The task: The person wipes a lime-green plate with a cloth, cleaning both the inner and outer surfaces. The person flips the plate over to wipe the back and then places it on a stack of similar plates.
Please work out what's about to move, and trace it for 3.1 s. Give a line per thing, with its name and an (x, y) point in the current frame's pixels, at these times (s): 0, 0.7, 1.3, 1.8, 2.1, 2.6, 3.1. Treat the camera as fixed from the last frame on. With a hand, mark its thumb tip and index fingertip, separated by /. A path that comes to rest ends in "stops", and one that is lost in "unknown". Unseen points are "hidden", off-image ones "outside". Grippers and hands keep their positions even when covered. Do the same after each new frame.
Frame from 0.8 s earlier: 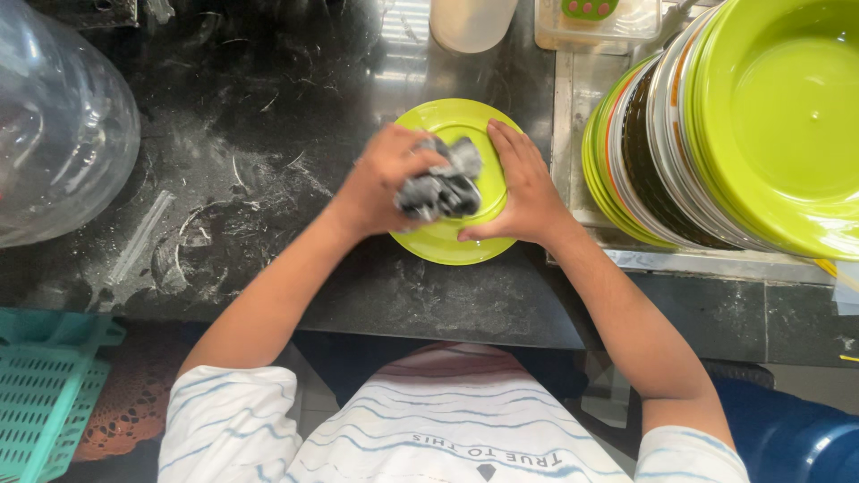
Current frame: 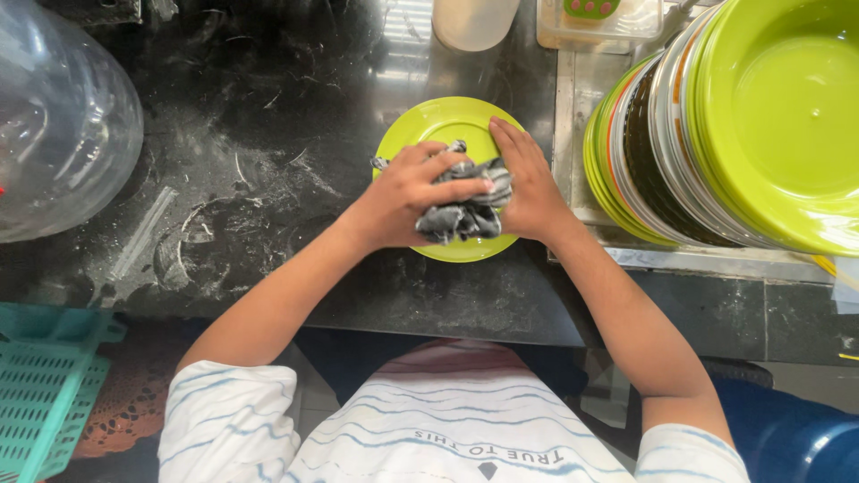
lime-green plate: (454, 178) (454, 175) (455, 177) (449, 172) (450, 176) (475, 168) (440, 145)
black-and-white checked cloth: (456, 196) (407, 123) (423, 145) (312, 148) stops
left hand: (445, 230)/(477, 188) (417, 151)/(420, 92) (438, 181)/(430, 116) (368, 186)/(301, 122) (431, 254)/(424, 181) (420, 224)/(399, 157) (365, 175)/(394, 134)
right hand: (468, 212)/(490, 117) (466, 232)/(491, 124) (466, 231)/(495, 121) (473, 241)/(523, 133) (476, 176)/(525, 131) (521, 154)/(531, 130) (455, 222)/(462, 202)

